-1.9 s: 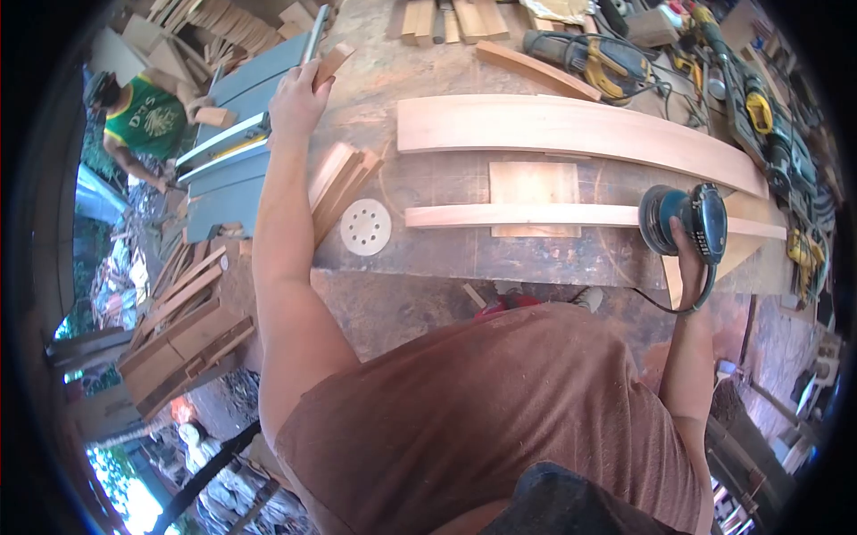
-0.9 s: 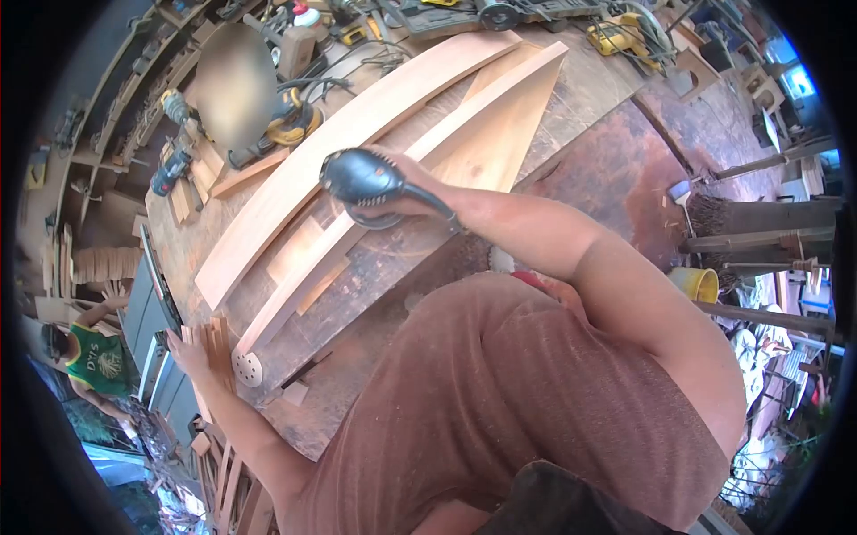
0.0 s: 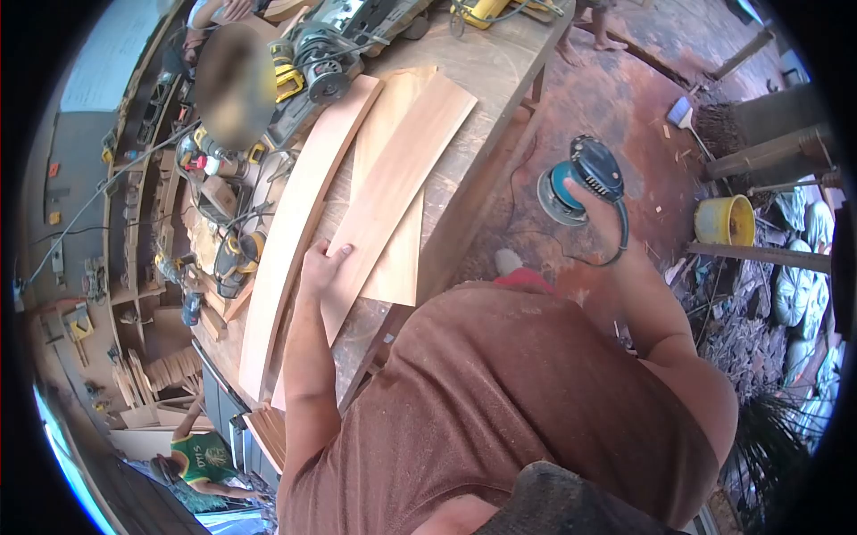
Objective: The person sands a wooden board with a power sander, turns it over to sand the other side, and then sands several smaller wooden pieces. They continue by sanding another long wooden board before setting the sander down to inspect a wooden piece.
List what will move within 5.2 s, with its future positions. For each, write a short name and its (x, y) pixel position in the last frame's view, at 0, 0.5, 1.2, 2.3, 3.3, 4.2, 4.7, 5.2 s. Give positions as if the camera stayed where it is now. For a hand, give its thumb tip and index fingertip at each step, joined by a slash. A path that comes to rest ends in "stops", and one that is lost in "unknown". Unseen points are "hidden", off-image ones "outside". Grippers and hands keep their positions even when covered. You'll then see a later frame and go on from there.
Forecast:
teal orbital power sander: (584, 181) (583, 191) (542, 211) (671, 174) (603, 152) (520, 111) (475, 56) (482, 64)
long curved pale wooden board: (367, 225) (392, 242) (390, 263) (376, 280) (369, 293) (369, 293) (369, 293) (376, 309)
left hand: (350, 245)/(336, 248) (359, 240)/(344, 240) (374, 210)/(359, 208) (436, 271)/(409, 215) (628, 256)/(614, 251) outside (415, 189)/(388, 173) (391, 207)/(377, 211)
right hand: (567, 178)/(571, 163) (566, 180)/(574, 161) (523, 206)/(537, 180) (661, 169)/(657, 149) (594, 160)/(586, 130) (498, 143)/(495, 121) (462, 65)/(460, 45) (480, 78)/(461, 53)

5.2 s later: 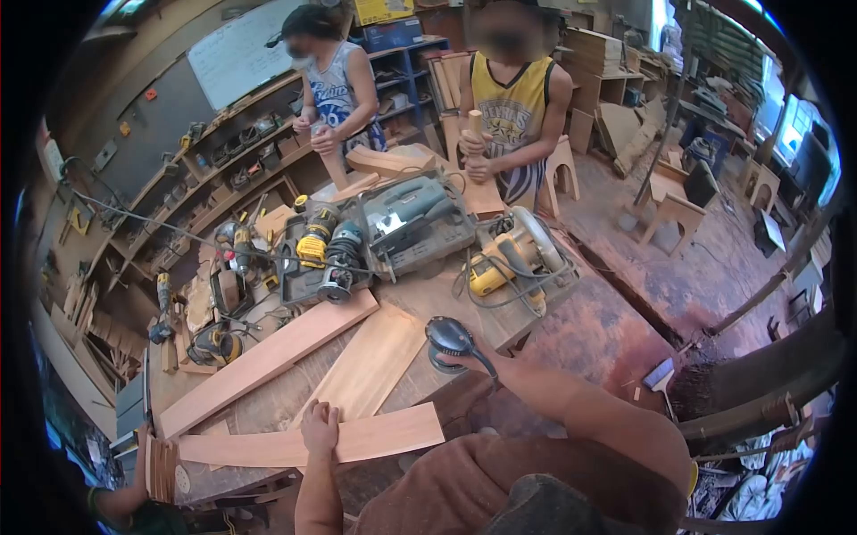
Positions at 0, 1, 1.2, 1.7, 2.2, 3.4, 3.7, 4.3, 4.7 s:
right hand: (440, 357)/(441, 325) (430, 344)/(430, 318) (430, 346)/(425, 324) (425, 344)/(427, 322) stops

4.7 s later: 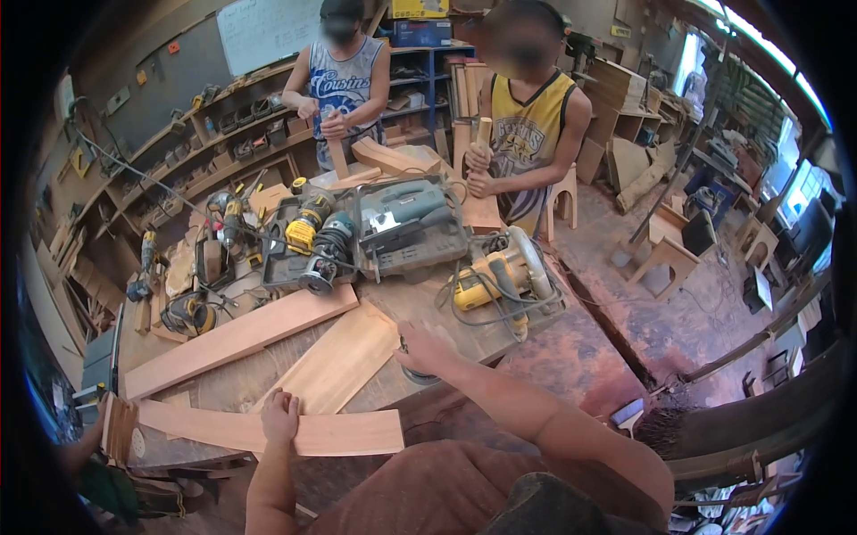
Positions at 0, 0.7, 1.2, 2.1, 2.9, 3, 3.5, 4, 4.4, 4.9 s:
right hand: (397, 351)/(403, 329) (397, 350)/(403, 329) (397, 350)/(403, 328) (397, 350)/(404, 329) (397, 351)/(404, 329) (397, 351)/(404, 329) (397, 351)/(403, 329) (397, 352)/(403, 329) (407, 360)/(406, 333) (425, 338)/(428, 308)

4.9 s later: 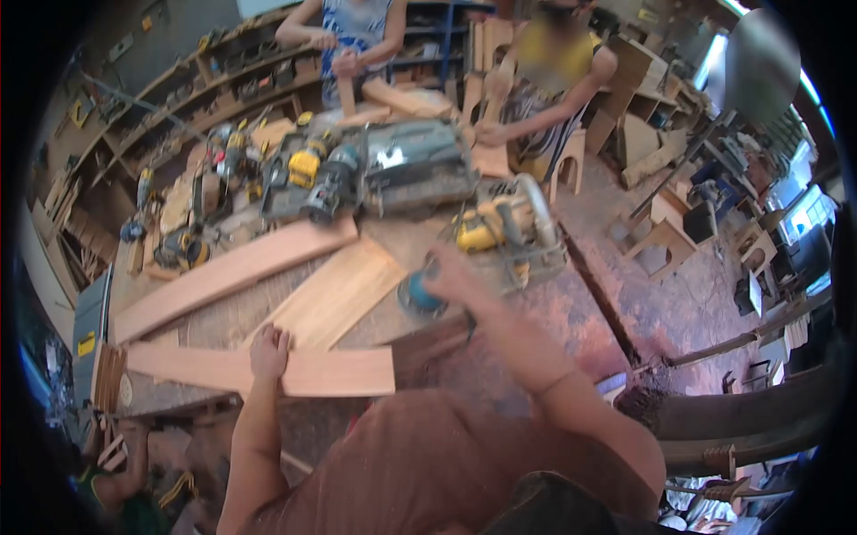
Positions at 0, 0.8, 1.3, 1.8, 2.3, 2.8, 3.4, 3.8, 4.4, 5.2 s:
teal orbital power sander: (423, 292) (495, 318) (431, 388) (424, 386) (423, 386) (421, 372) (420, 377) (420, 386) (418, 381) (419, 398)
long curved pale wooden board: (246, 370) (276, 370) (261, 376) (280, 376) (280, 374) (281, 374) (285, 372) stops
left hand: (286, 331)/(276, 327) (294, 336)/(285, 327) (327, 401)/(331, 344) stops
right hand: (425, 274)/(431, 244) (527, 312)/(517, 292) (455, 377)/(459, 361) (444, 377)/(448, 358) (443, 379)/(446, 362) (442, 364)/(446, 349) (441, 373)/(445, 355) (440, 381)/(445, 364) (441, 377)/(444, 360) (440, 395)/(445, 377)

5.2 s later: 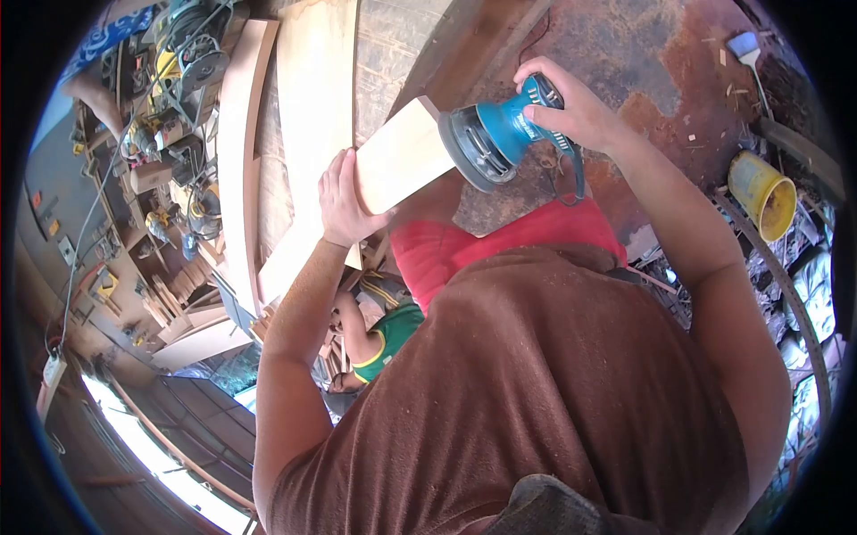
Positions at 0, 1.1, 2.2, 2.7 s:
teal orbital power sander: (498, 131) (497, 128) (484, 116) (487, 99)
right hand: (527, 109)/(519, 76) (526, 104)/(516, 74) (512, 96)/(507, 62) (494, 70)/(489, 47)

